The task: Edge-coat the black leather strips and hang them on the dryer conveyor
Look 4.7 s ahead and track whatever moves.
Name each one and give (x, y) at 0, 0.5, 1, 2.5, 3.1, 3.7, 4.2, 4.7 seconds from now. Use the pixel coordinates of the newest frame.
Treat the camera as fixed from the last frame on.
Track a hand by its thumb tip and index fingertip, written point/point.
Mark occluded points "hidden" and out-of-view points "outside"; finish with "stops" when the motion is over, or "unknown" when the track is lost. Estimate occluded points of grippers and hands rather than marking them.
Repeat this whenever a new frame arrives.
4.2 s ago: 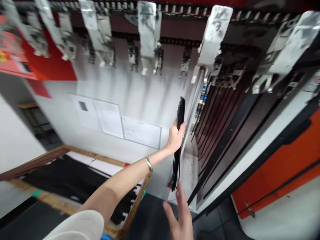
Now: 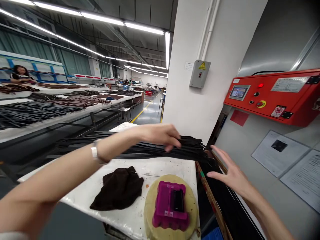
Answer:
black leather strip: (193, 152) (196, 190) (187, 198) (193, 202) (191, 194) (197, 186) (189, 196) (185, 199)
left hand: (179, 147)/(166, 151) (184, 184)/(179, 187) (173, 192)/(170, 198) (180, 200)/(179, 204) (184, 199)/(182, 202) (181, 183)/(182, 187) (163, 197)/(168, 192) (146, 210)/(151, 200)
right hand: (210, 170)/(212, 150) (197, 188)/(198, 204) (187, 198)/(185, 202) (198, 201)/(196, 207) (205, 190)/(202, 199) (200, 186)/(204, 197) (191, 197)/(188, 201) (188, 202)/(185, 205)

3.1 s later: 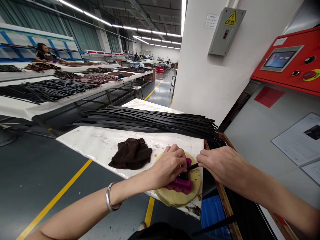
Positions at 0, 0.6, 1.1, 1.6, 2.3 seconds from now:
black leather strip: (195, 166) (203, 160) (193, 167) (189, 169) (197, 174)
left hand: (187, 169)/(185, 171) (186, 155)/(186, 159) (167, 164)/(171, 161) (151, 173)/(155, 166) (151, 171)/(156, 166)
right hand: (211, 164)/(207, 171) (206, 160)/(209, 171) (194, 168)/(192, 171) (192, 172)/(188, 174) (201, 175)/(197, 177)

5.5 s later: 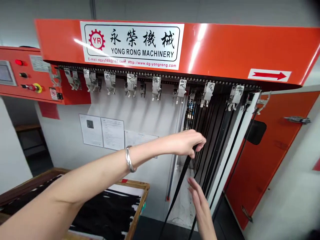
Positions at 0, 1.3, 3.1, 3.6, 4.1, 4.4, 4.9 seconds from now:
black leather strip: (179, 185) (188, 157) hidden hidden hidden hidden hidden
left hand: (193, 158)/(197, 154) (213, 110)/(202, 115) unknown
right hand: (191, 190)/(188, 183) (200, 128)/(197, 126) unknown

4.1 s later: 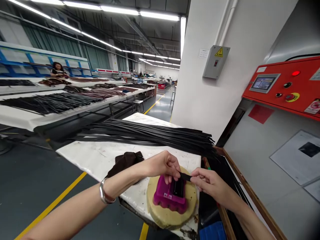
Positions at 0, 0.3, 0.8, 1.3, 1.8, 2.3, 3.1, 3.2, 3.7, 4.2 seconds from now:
black leather strip: (189, 178) (191, 183) (188, 184) (186, 188) (186, 187) (194, 188) (198, 168) (199, 174) (189, 186) (183, 188)
left hand: (183, 179)/(180, 177) (173, 175)/(174, 174) (172, 179)/(169, 181) (170, 181)/(167, 185) (170, 181)/(167, 185) (182, 186)/(180, 189) (185, 169)/(184, 172) (183, 170)/(184, 172) (155, 182)/(160, 174) (147, 189)/(152, 182)
right hand: (193, 180)/(192, 184) (189, 186)/(184, 179) (188, 184)/(187, 190) (189, 187)/(185, 192) (189, 188)/(186, 192) (202, 187)/(201, 193) (203, 169)/(207, 179) (203, 172)/(206, 185) (192, 186)/(190, 193) (187, 190)/(183, 192)

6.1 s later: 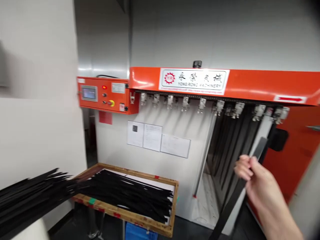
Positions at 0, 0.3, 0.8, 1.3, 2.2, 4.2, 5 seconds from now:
black leather strip: (234, 197) (245, 198) (228, 151) (234, 162) (229, 146) hidden hidden
right hand: (250, 159)/(241, 161) outside unknown

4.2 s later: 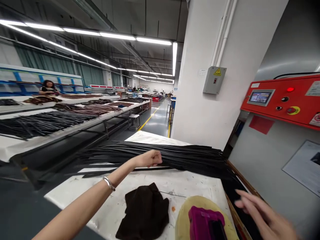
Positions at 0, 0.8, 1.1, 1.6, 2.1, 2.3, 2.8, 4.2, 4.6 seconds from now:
black leather strip: hidden (235, 118) (256, 197) (254, 220) (237, 231) (237, 233) (242, 236) (237, 238) (244, 239)
left hand: (166, 161)/(162, 163) (146, 119)/(150, 116) (239, 194)/(236, 183) (236, 225)/(238, 219) (226, 231)/(215, 225) (224, 223)/(215, 222) (222, 231)/(217, 222) (214, 232)/(210, 238) (226, 238)/outside

